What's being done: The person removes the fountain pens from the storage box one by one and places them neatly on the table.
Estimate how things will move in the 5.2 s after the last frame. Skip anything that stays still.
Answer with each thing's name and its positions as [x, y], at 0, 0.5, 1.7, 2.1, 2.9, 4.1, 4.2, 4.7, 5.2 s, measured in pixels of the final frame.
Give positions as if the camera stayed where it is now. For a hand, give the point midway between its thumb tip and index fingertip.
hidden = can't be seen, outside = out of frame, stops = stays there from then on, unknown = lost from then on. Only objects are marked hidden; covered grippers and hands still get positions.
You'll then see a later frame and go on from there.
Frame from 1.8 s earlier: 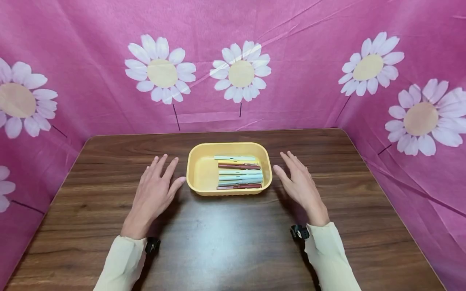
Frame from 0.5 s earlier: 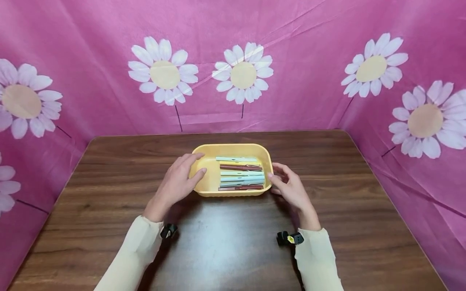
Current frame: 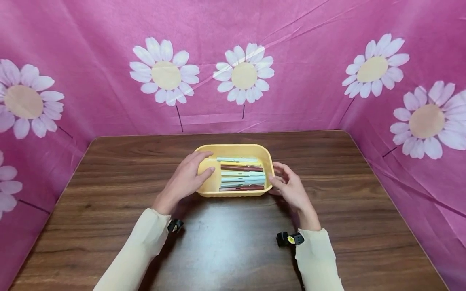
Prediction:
light blue fountain pen: [237, 159] [237, 159] [237, 159] [239, 160] [234, 162] [232, 156] [232, 155] [229, 152] [223, 153]
left hand: [217, 162] [224, 159] [231, 156] [233, 160] [230, 166] [226, 158] [226, 157] [221, 155] [214, 156]

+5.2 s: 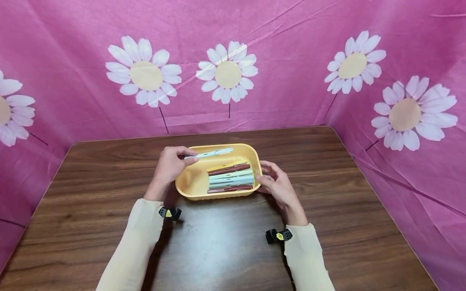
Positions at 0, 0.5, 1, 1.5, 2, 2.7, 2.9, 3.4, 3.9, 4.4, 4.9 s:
light blue fountain pen: [208, 154] [201, 154] [192, 155] [183, 156] [175, 157] [164, 158] [160, 158] [155, 160] [154, 163] [148, 164] [148, 168]
left hand: [200, 157] [192, 157] [183, 158] [173, 159] [164, 159] [153, 159] [149, 159] [143, 160] [143, 164] [139, 167] [138, 169]

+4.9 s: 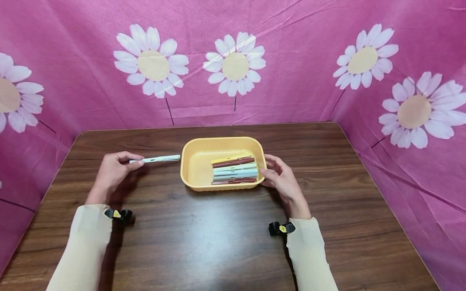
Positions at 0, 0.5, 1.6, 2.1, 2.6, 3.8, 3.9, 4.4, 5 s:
left hand: [144, 160] [146, 161] [145, 161] [145, 160] [142, 155] [177, 151] [180, 151] [194, 148] [212, 151]

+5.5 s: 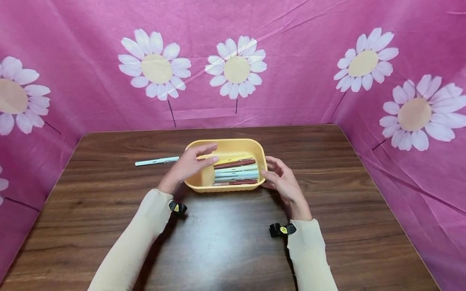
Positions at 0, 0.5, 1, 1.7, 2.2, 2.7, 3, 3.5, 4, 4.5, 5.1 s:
yellow fountain pen: [233, 159] [233, 159] [233, 159] [229, 160] [230, 161] [232, 157] [230, 155] [217, 155] [205, 153] [190, 153] [176, 155]
left hand: [222, 152] [233, 157] [236, 163] [230, 167] [229, 165] [229, 160] [225, 159] [212, 157] [201, 156] [187, 156] [173, 157]

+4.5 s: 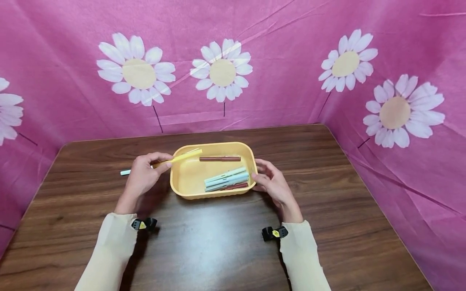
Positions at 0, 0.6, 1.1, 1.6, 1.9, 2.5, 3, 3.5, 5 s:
light blue fountain pen: [126, 172] [126, 172] [126, 172] [126, 172] [126, 172] [126, 172] [126, 172] [126, 172] [147, 166]
yellow fountain pen: [178, 158] [163, 161] [149, 163] [144, 169] [143, 170] [144, 176] [145, 175] [142, 174] [141, 172]
left hand: [174, 161] [160, 163] [146, 167] [140, 172] [139, 173] [139, 179] [142, 178] [137, 179] [147, 168]

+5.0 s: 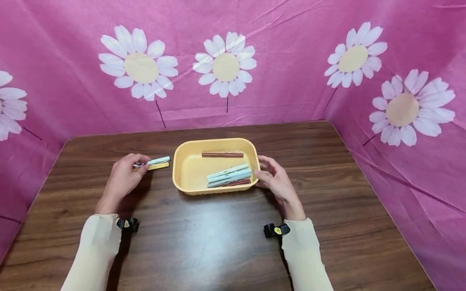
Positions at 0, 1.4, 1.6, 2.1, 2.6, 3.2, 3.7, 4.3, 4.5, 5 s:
left hand: [150, 164] [203, 160] [205, 159] [210, 157] [214, 154] [217, 152] [219, 155] [216, 160] stops

